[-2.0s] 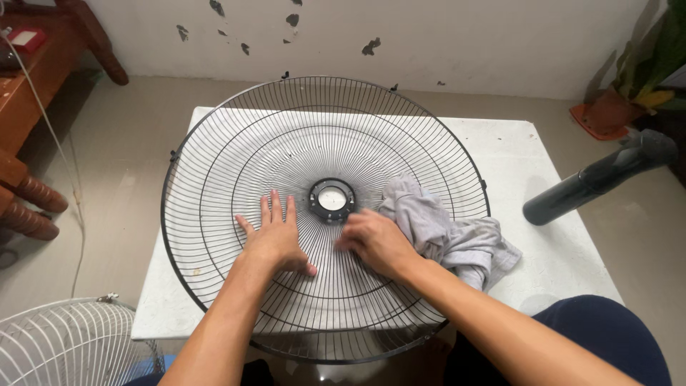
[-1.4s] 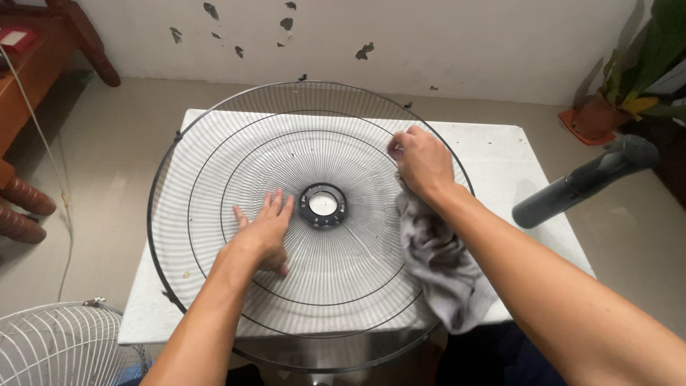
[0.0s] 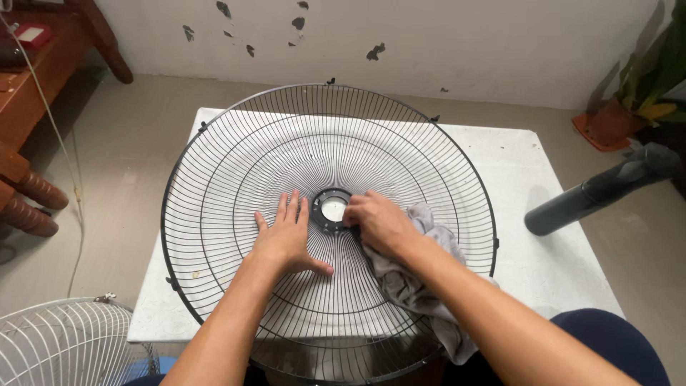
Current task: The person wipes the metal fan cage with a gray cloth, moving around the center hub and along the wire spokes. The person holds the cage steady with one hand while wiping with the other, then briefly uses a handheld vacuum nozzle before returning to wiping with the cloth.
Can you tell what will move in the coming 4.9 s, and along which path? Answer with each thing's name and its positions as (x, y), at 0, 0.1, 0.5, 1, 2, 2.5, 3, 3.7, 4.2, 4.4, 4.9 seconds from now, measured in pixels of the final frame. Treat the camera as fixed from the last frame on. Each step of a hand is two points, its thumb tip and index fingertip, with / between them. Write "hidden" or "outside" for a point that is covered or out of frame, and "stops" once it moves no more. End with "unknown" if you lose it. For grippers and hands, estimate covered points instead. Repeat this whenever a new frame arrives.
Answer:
gray cloth: (418, 277) (413, 278) (409, 277) (415, 279) (426, 261) (437, 264) (440, 271) (438, 276) (430, 277) (432, 276) (428, 284)
right hand: (361, 223)/(349, 222) (360, 225)/(349, 225) (360, 200)/(359, 199) (349, 225)/(346, 222) (339, 233)/(332, 226) (339, 228)/(340, 221) (331, 255)/(331, 251) (320, 282)/(323, 275) (306, 295)/(311, 289) (304, 284)/(310, 281) (295, 293)/(299, 289)

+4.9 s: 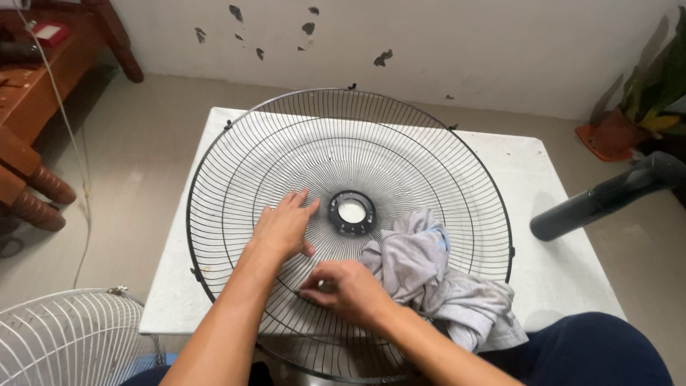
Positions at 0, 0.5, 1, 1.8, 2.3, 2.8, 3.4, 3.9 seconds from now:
gray cloth: (437, 277) (438, 273) (440, 275) (449, 266) (451, 265) (468, 247) (453, 254) (452, 264)
left hand: (310, 253)/(317, 196) (310, 246)/(316, 197) (314, 243)/(320, 194) (326, 261)/(317, 193) (323, 264)/(317, 193) (336, 260)/(313, 191) (337, 273)/(310, 193) (336, 273)/(318, 192)
right hand: (309, 283)/(312, 280) (306, 265)/(308, 260) (299, 283)/(304, 278) (353, 248)/(354, 247) (345, 234)/(345, 231) (397, 272)/(394, 268) (355, 254)/(354, 254) (364, 304)/(364, 299)

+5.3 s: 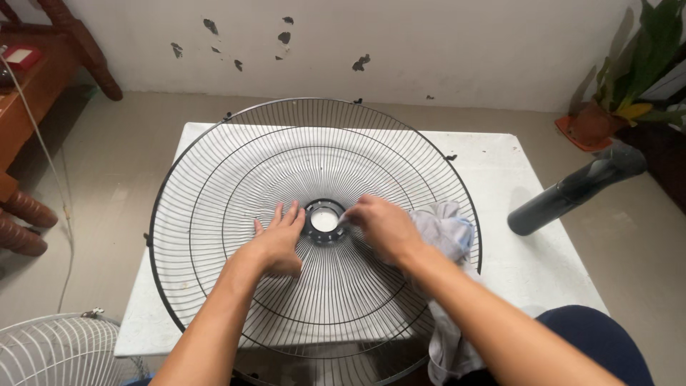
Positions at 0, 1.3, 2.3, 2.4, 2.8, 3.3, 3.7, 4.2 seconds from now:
gray cloth: (448, 252) (430, 266) (439, 258) (436, 263) (439, 261) (431, 264) (437, 264) (454, 256)
left hand: (297, 274)/(300, 208) (304, 289)/(301, 213) (301, 281)/(302, 211) (301, 282)/(303, 211) (300, 282)/(302, 213) (301, 282)/(303, 212) stops
right hand: (357, 220)/(348, 221) (322, 258)/(314, 254) (332, 254)/(330, 252) (330, 271)/(327, 271) (329, 254)/(327, 252) (332, 291)/(328, 294) (330, 258)/(327, 258) (367, 286)/(345, 271)

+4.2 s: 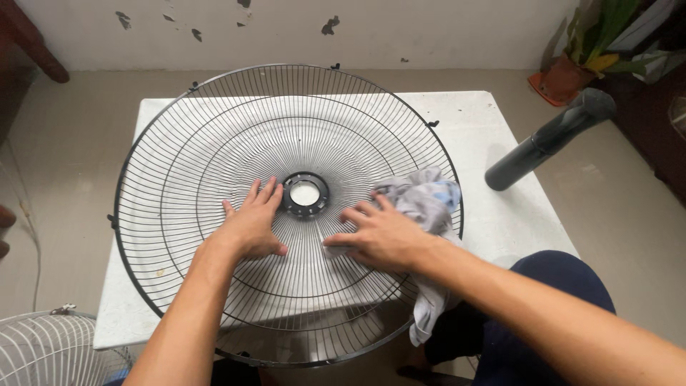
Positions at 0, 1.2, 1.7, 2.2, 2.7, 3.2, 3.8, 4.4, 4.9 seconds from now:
black wire fan cage: (304, 195) (305, 216) stops
gray cloth: (431, 218) (436, 215) (437, 201) (434, 202) (429, 201) (434, 201) (431, 197) (433, 196) (426, 195)
left hand: (286, 257)/(279, 187) (307, 261)/(278, 188) stops
right hand: (346, 255)/(324, 241) (340, 215)/(337, 192) (346, 191)/(344, 164) (340, 190)/(341, 160) (340, 207)/(324, 176) (339, 205)/(323, 175) (344, 208)/(324, 182) (334, 170)/(333, 168) (319, 173)/(317, 171)

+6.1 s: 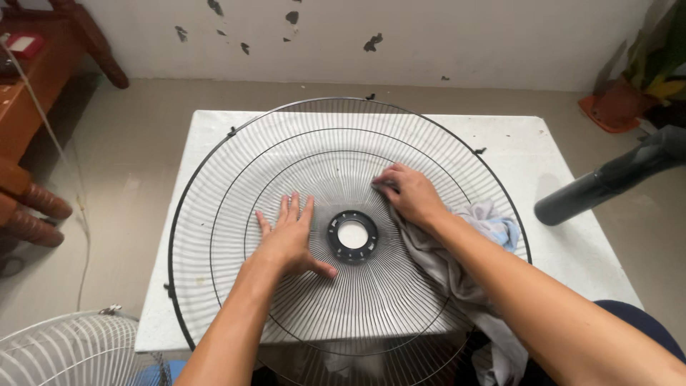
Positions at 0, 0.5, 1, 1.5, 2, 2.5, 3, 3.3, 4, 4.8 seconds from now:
black wire fan cage: (353, 236) (349, 240) (347, 243) (344, 239) (349, 241) (350, 240) (337, 238) (332, 235) (332, 237) (339, 238)
gray cloth: (461, 273) (456, 291) (449, 299) (477, 257) (481, 225) (490, 225) (550, 122) (578, 154) (531, 195) (500, 190)
left hand: (331, 282)/(306, 196) (356, 258)/(300, 206) (357, 259)/(321, 200) (346, 252)/(297, 219) (349, 297)/(333, 210) (357, 294)/(317, 212) (356, 263)/(291, 215) (348, 264)/(291, 214) (342, 268)/(285, 217) (339, 264)/(297, 223)
right hand: (378, 190)/(373, 185) (389, 196)/(389, 190) (385, 218)/(382, 212) (424, 181)/(422, 176) (384, 199)/(389, 196) (472, 141)/(470, 133) (610, 27)/(615, 18) (584, 37)/(589, 32) (412, 162)/(412, 159) (377, 209)/(380, 204)

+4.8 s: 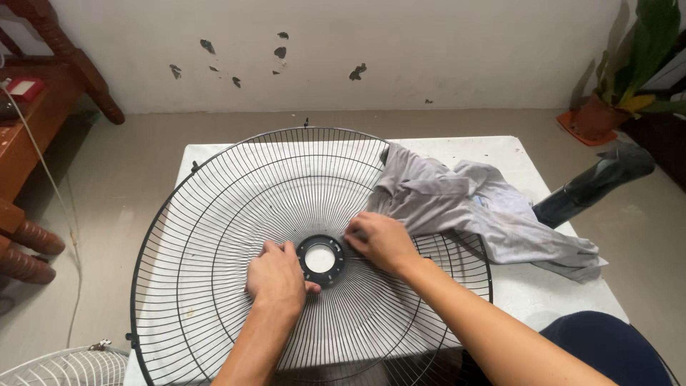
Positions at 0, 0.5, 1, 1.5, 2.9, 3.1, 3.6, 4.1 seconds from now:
gray cloth: (472, 206) (468, 206) (465, 208) (459, 206) stops
left hand: (320, 288)/(278, 248) (312, 295)/(276, 230) (332, 304)/(283, 240) (328, 309)/(279, 242) (327, 309)/(280, 238) (326, 311)/(281, 238) (327, 313)/(281, 239) (328, 312)/(294, 235)
right hand: (355, 230)/(359, 225) (356, 239)/(352, 225) (352, 237)/(347, 230) (338, 231)/(336, 224) (324, 230)/(322, 225) (331, 224)/(330, 215) (331, 222)/(327, 213) (338, 219)/(334, 209)

